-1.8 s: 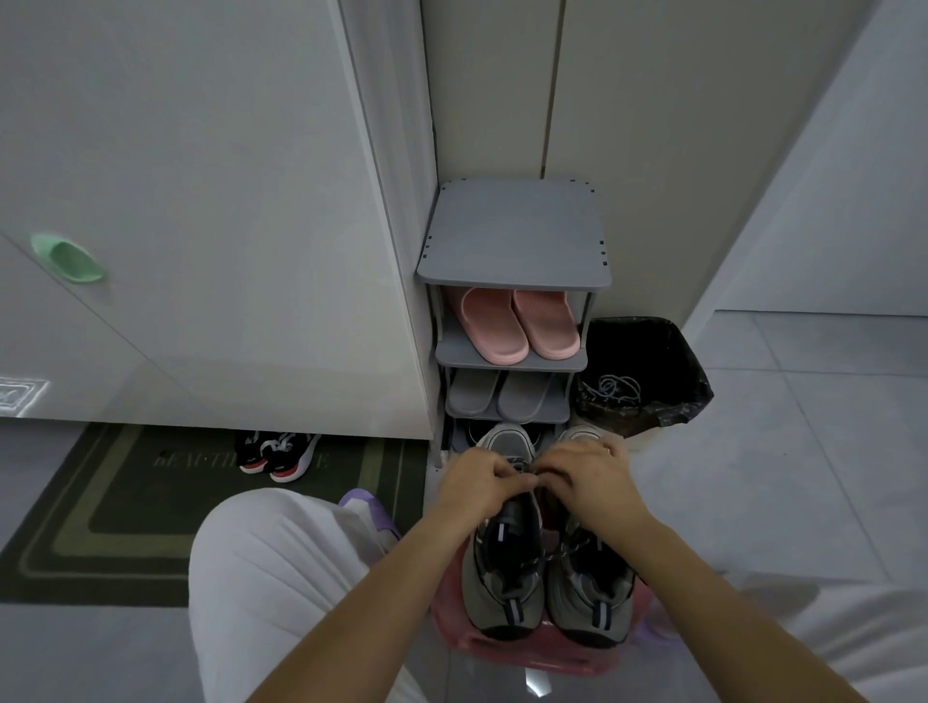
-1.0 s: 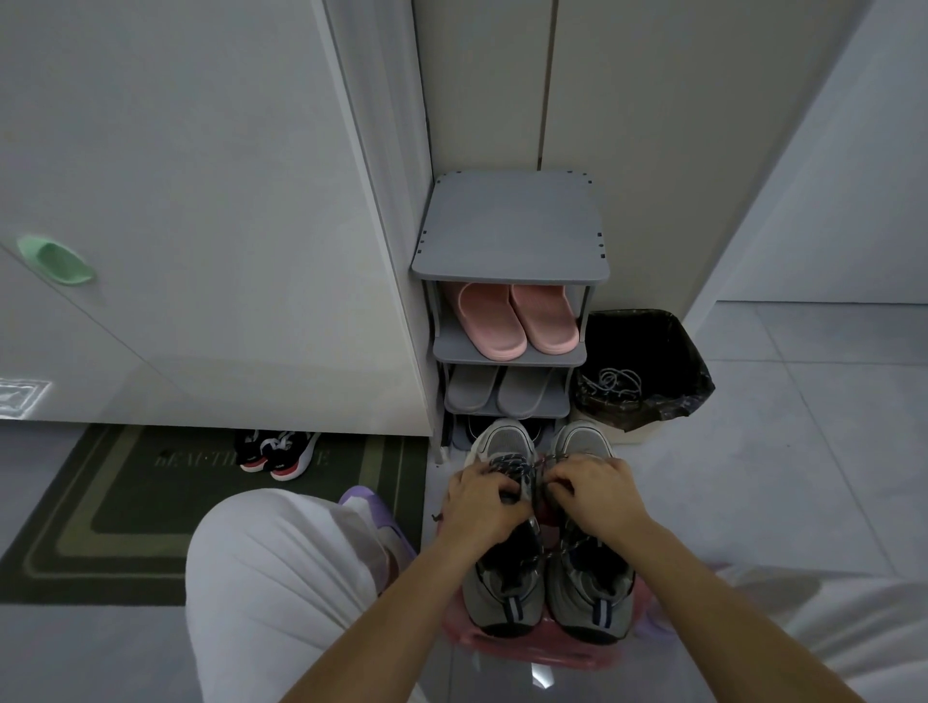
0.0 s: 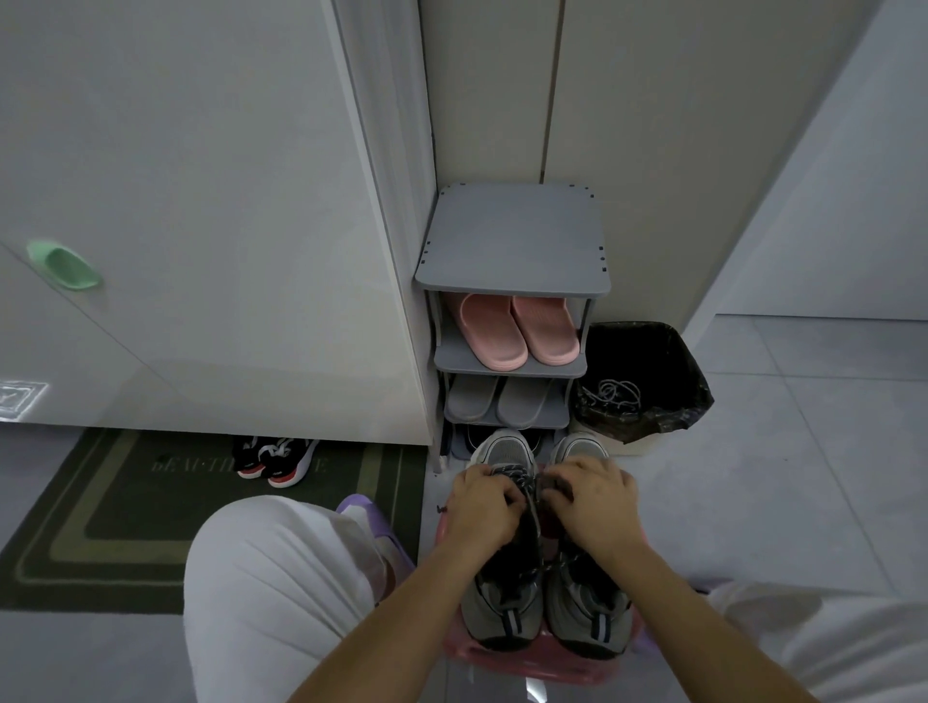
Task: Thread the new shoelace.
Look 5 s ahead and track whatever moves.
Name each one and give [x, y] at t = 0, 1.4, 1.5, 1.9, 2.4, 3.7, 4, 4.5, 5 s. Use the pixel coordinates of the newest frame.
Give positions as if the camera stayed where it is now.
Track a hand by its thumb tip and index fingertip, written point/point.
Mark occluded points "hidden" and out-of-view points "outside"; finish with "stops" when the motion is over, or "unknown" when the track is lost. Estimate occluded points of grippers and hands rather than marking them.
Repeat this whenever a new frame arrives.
shoelace: [528, 484] [528, 498] [530, 499] [501, 490] [526, 496] [485, 464] [485, 458] [483, 473] [496, 481]
left hand: [523, 498]/[524, 497] [520, 499]/[521, 494] [518, 495]/[522, 497] [449, 510]/[450, 523] [516, 495]/[514, 494] [474, 433]/[476, 437] [455, 452]/[459, 451] [465, 475]/[462, 480] [484, 496]/[478, 493]
right hand: [543, 486]/[541, 471] [532, 518]/[532, 536] [535, 520]/[535, 539] [536, 520]/[540, 541] [537, 521]/[539, 535] [488, 460]/[511, 473] [503, 420]/[507, 435] [501, 455]/[501, 459] [514, 494]/[507, 492]

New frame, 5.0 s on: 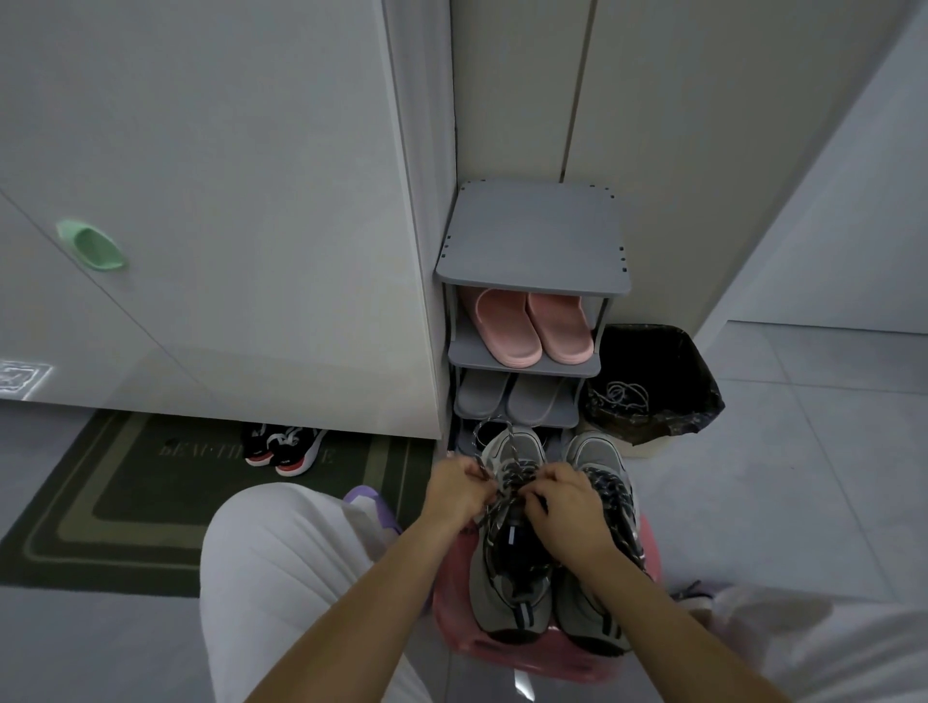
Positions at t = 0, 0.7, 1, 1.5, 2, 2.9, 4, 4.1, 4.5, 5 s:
shoelace: [509, 475] [509, 475] [518, 476] [522, 475] [522, 476] [532, 480] stops
left hand: [496, 490]/[492, 487] [516, 496]/[496, 483] [508, 492]/[493, 478] [508, 491]/[497, 482] [507, 493]/[499, 487] [533, 523]/[511, 503] [534, 511]/[536, 494] [535, 510]/[537, 493] [536, 511]/[536, 497] [535, 501]/[536, 499]
right hand: [527, 489]/[520, 487] [517, 489]/[513, 484] [559, 477]/[559, 478] [586, 460]/[571, 467] [583, 468]/[583, 458] [617, 445]/[610, 430] [556, 490]/[552, 491] [558, 490]/[552, 492] [562, 491]/[553, 491] [558, 529]/[568, 548]

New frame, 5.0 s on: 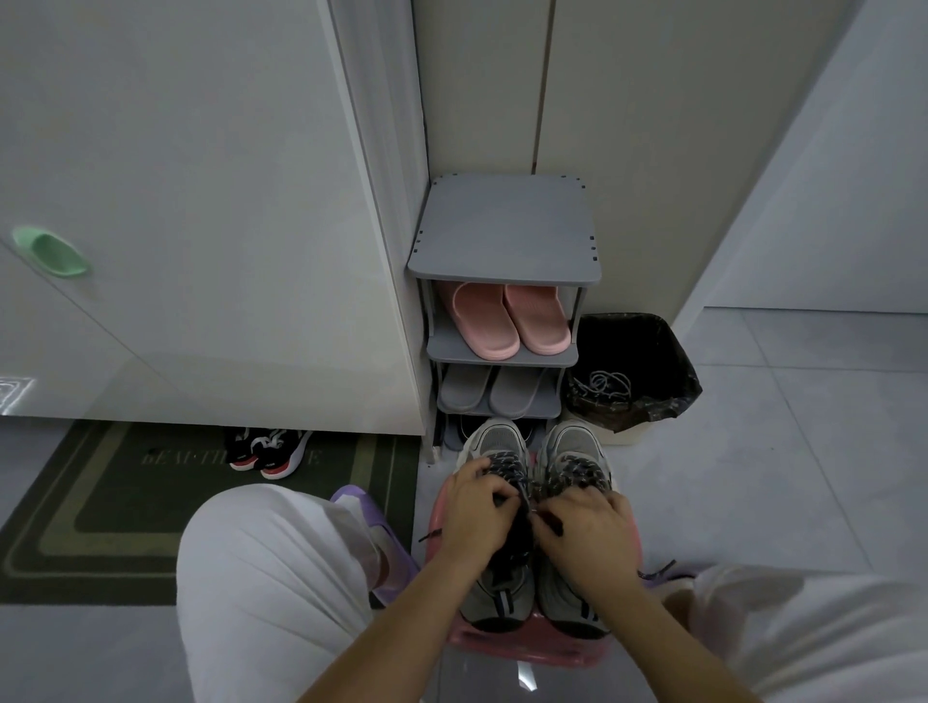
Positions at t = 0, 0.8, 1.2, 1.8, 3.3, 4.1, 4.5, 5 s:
shoelace: [513, 475] [494, 481] [494, 483] [510, 478] [483, 462] [485, 467] stops
left hand: [514, 491]/[515, 489] [437, 511]/[438, 516] [427, 523]/[431, 530] [508, 493]/[505, 489] [454, 453]/[465, 455] [464, 481]/[461, 478] [474, 479]/[473, 470] [482, 480]/[478, 474]
right hand: [535, 517]/[547, 535] [520, 521]/[530, 526] [524, 503]/[533, 494] [521, 505]/[535, 497] [486, 432]/[490, 442] [492, 504]/[495, 491] [486, 500]/[488, 487] [488, 497]/[486, 487]

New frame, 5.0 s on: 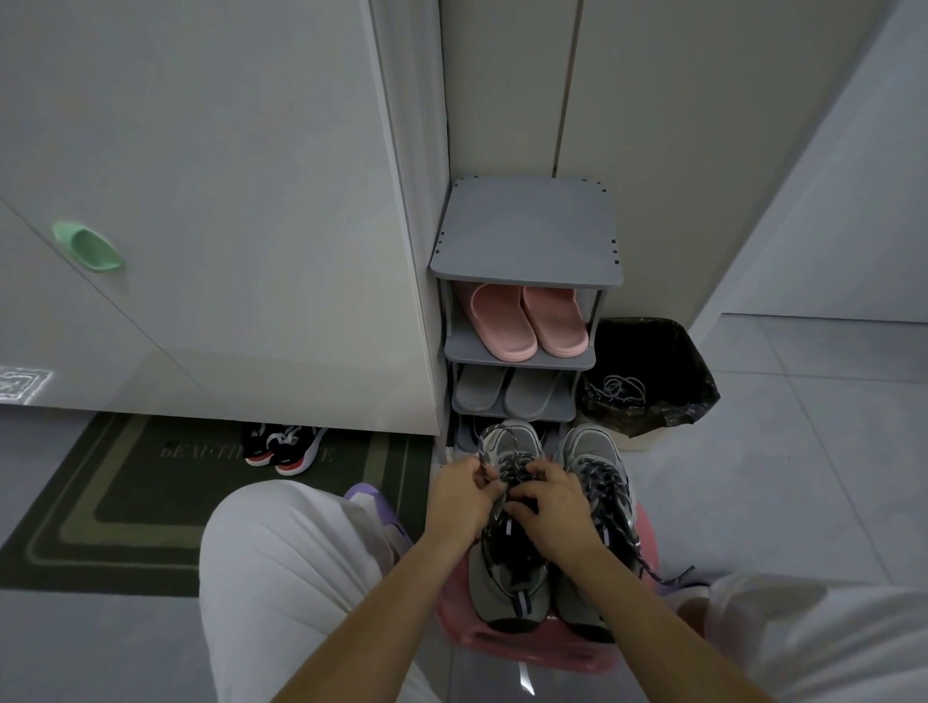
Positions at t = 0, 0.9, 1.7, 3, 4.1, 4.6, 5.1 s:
shoelace: [509, 468] [516, 473] [521, 471] [521, 478] stops
left hand: [500, 481]/[496, 475] [507, 487]/[482, 459] [508, 486]/[493, 467] [498, 488]/[496, 481] [507, 500]/[506, 474] [507, 492]/[501, 483] [496, 486]/[494, 488]
right hand: [506, 498]/[504, 487] [592, 472]/[587, 479] [584, 467]/[582, 465] [560, 473]/[570, 494] [520, 499]/[520, 488] [549, 483]/[549, 482] [545, 497]/[551, 491]

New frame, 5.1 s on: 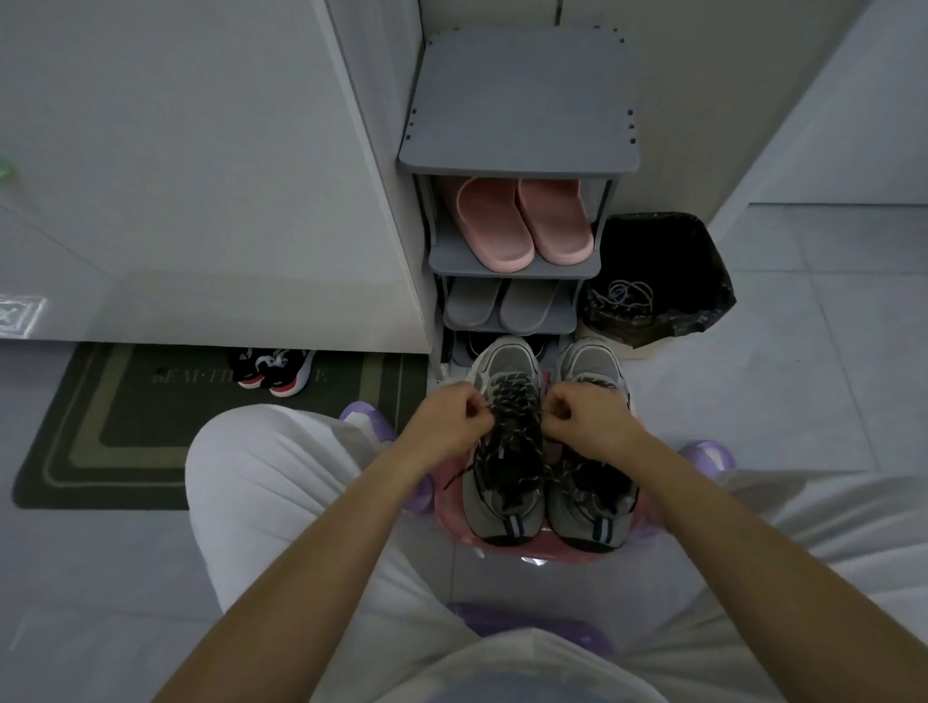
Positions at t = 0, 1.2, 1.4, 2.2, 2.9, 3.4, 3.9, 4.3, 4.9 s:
left hand: [487, 411]/[485, 412] [491, 397]/[493, 394] [490, 390]/[486, 397] [490, 383]/[489, 390] [513, 432]/[503, 402] [509, 435]/[508, 390] [502, 428]/[505, 385] [501, 425]/[481, 409] [508, 426]/[508, 428]
right hand: [539, 420]/[546, 414] [538, 394]/[534, 397] [536, 397]/[539, 398] [549, 383]/[537, 376] [524, 423]/[529, 399] [518, 424]/[519, 382] [521, 425]/[520, 383] [535, 422]/[555, 412] [525, 418]/[525, 415]

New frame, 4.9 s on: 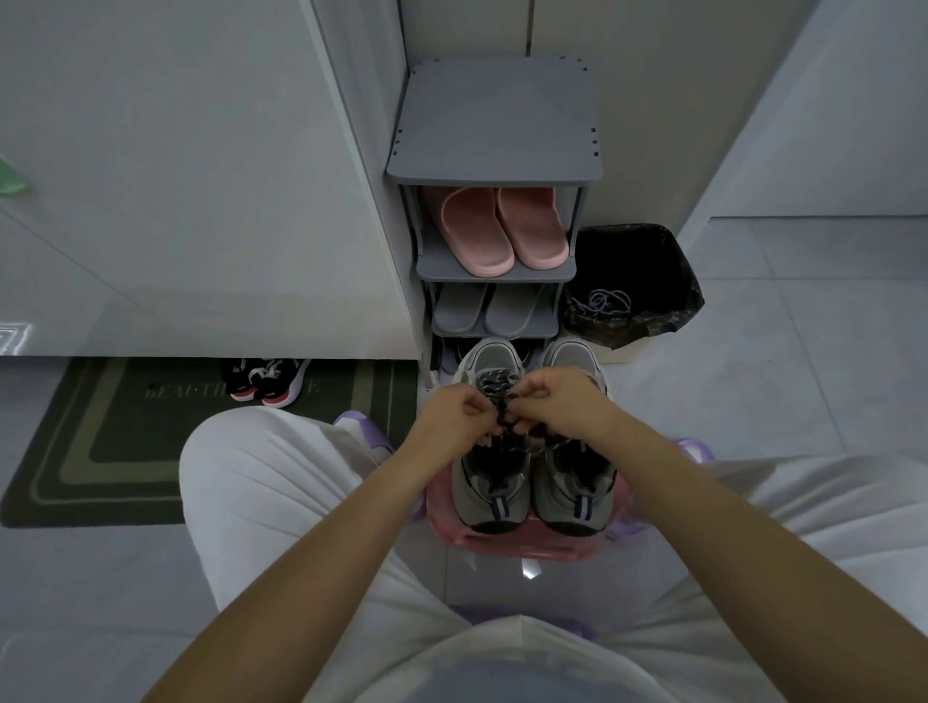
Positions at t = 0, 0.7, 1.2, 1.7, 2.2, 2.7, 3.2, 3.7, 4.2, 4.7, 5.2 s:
shoelace: [499, 399] [495, 401] [498, 391] [491, 377] stops
shoelace: [565, 404] [565, 404] [565, 404] [611, 393] [612, 381] [607, 380] [603, 379] [601, 378] [603, 375] [609, 375] [610, 382]
left hand: [492, 414]/[492, 415] [485, 441]/[489, 434] [509, 429]/[503, 432] [569, 400]/[563, 401] [560, 396]/[557, 407] [560, 391]/[560, 392] [559, 384]/[559, 386] [555, 373]/[554, 376] [555, 366]/[552, 375] [570, 410]/[570, 392] [569, 414]/[571, 397]
right hand: [508, 405]/[508, 403] [504, 455]/[503, 446] [627, 408]/[629, 409] [607, 406]/[600, 409] [604, 408]/[610, 413] [603, 399]/[601, 400] [605, 392]/[602, 400] [605, 383]/[606, 396] [608, 379]/[603, 385] [587, 418]/[589, 392] [594, 419]/[589, 396]

